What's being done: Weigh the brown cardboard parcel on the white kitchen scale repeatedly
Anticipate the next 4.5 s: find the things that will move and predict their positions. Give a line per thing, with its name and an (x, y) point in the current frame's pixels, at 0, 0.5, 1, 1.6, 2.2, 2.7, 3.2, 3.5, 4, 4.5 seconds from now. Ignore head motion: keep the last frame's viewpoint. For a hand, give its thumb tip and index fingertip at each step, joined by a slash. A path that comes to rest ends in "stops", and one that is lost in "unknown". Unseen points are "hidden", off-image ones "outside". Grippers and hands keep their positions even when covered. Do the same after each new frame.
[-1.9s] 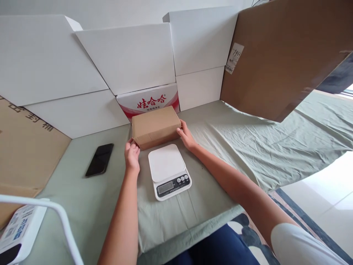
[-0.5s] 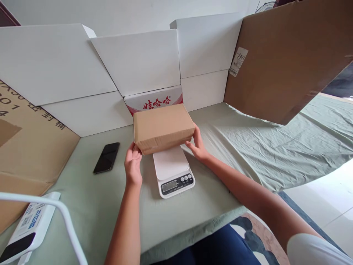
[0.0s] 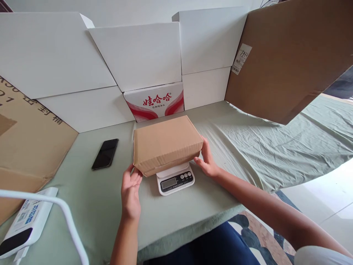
brown cardboard parcel: (167, 144) (167, 145) (167, 145) (167, 145) (166, 145) (161, 120) (163, 128) (163, 127) (164, 127) (166, 130)
left hand: (139, 182)/(135, 165) (138, 183)/(134, 166) (130, 185)/(123, 167) (133, 184)/(126, 167) (134, 181)/(128, 165) (134, 154)/(126, 139) (144, 143)/(139, 139) (128, 141)/(125, 140) (146, 146)/(142, 136) (145, 164)/(136, 145)
right hand: (195, 158)/(195, 136) (195, 159)/(196, 138) (205, 148)/(207, 131) (205, 145)/(201, 133) (205, 145)/(196, 136) (196, 132)/(198, 109) (186, 126)/(187, 114) (198, 122)/(201, 112) (188, 128)/(186, 118) (195, 143)/(197, 122)

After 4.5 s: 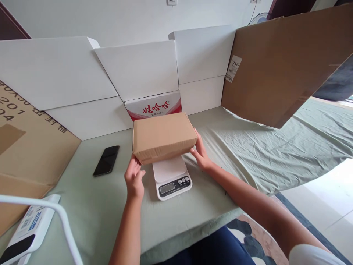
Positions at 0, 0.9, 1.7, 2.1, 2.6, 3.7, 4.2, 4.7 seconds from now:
brown cardboard parcel: (164, 137) (164, 151) (164, 151) (164, 152) (157, 130) (160, 134) (160, 131) (165, 148)
left hand: (144, 170)/(136, 152) (130, 191)/(117, 172) (139, 185)/(129, 169) (142, 186)/(133, 169) (137, 152)/(129, 140) (127, 148)/(131, 142) (134, 147)/(141, 142) (130, 188)/(142, 165)
right hand: (191, 149)/(192, 129) (204, 147)/(205, 132) (203, 146)/(198, 135) (196, 154)/(192, 138) (182, 131)/(181, 117) (186, 132)/(185, 123) (181, 135)/(182, 122) (195, 160)/(195, 140)

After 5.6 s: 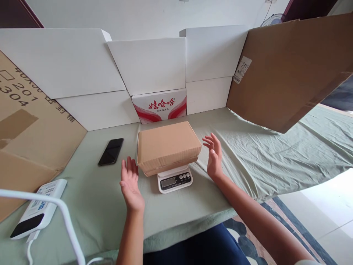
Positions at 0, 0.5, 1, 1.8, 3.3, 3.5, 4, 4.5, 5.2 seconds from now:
brown cardboard parcel: (168, 147) (168, 147) (169, 146) (164, 127) (166, 126) (168, 132) (168, 147) stops
left hand: (120, 180)/(123, 159) (127, 179)/(131, 158) (137, 177)/(138, 157) (142, 137)/(143, 133) (151, 141)/(147, 132) (146, 156)/(142, 143) (144, 175)/(140, 160) (142, 174)/(134, 159) (137, 174)/(129, 160)
right hand: (212, 148)/(211, 134) (204, 154)/(202, 138) (201, 156)/(199, 139) (186, 130)/(185, 119) (184, 134)/(186, 120) (194, 150)/(196, 130) (197, 162)/(196, 142) (200, 158)/(200, 140) (206, 154)/(204, 138)

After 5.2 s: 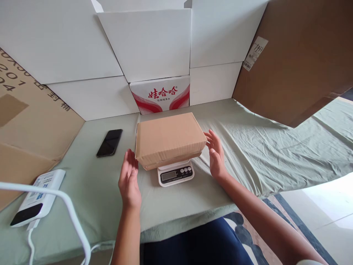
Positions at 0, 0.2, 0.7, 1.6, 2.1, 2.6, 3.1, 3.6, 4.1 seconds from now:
brown cardboard parcel: (170, 140) (170, 140) (170, 140) (170, 139) (165, 116) (165, 121) (166, 121) (166, 121) (170, 125)
left hand: (136, 168)/(126, 153) (137, 168)/(127, 152) (141, 168)/(130, 152) (146, 167)/(139, 152) (146, 134)/(142, 120) (148, 137)/(143, 125) (129, 139)/(120, 127) (148, 139)/(148, 131) (149, 154)/(147, 140)
right hand: (211, 148)/(209, 131) (211, 148)/(209, 131) (209, 148)/(205, 133) (203, 151)/(199, 135) (188, 121)/(188, 110) (186, 123)/(186, 116) (208, 118)/(211, 112) (186, 127)/(186, 115) (195, 142)/(199, 124)

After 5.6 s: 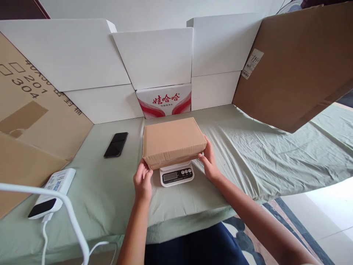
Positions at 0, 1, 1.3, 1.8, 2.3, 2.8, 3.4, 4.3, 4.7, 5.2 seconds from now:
brown cardboard parcel: (173, 141) (168, 126) (168, 126) (168, 126) (168, 125) (168, 126) (167, 120) (172, 143) stops
left hand: (151, 168)/(149, 155) (134, 139)/(130, 132) (148, 141)/(145, 131) (147, 141)/(143, 130) (150, 142)/(149, 130) (152, 142)/(150, 131) (150, 143)/(146, 129) (150, 172)/(144, 157) (151, 172)/(144, 157) (148, 173)/(140, 156)
right hand: (200, 153)/(202, 136) (200, 125)/(207, 115) (189, 130)/(191, 119) (189, 131)/(193, 119) (185, 134)/(188, 121) (184, 133)/(187, 121) (185, 134)/(193, 117) (194, 157)/(201, 136) (194, 157)/(201, 136) (199, 154)/(208, 134)

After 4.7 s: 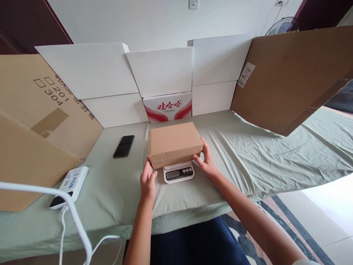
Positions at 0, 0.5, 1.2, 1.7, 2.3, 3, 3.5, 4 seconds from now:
brown cardboard parcel: (174, 144) (175, 144) (173, 140) (171, 126) (172, 127) (172, 128) (173, 125) (175, 142)
left hand: (156, 169)/(149, 156) (153, 170)/(146, 155) (154, 165)/(148, 153) (158, 143)/(156, 134) (157, 143)/(155, 133) (156, 142)/(154, 133) (158, 149)/(153, 135) (157, 171)/(150, 156)
right hand: (194, 155)/(200, 138) (198, 153)/(206, 136) (194, 150)/(200, 133) (186, 132)/(190, 120) (187, 132)/(191, 122) (187, 132)/(191, 122) (190, 138)/(197, 123) (196, 155)/(202, 139)

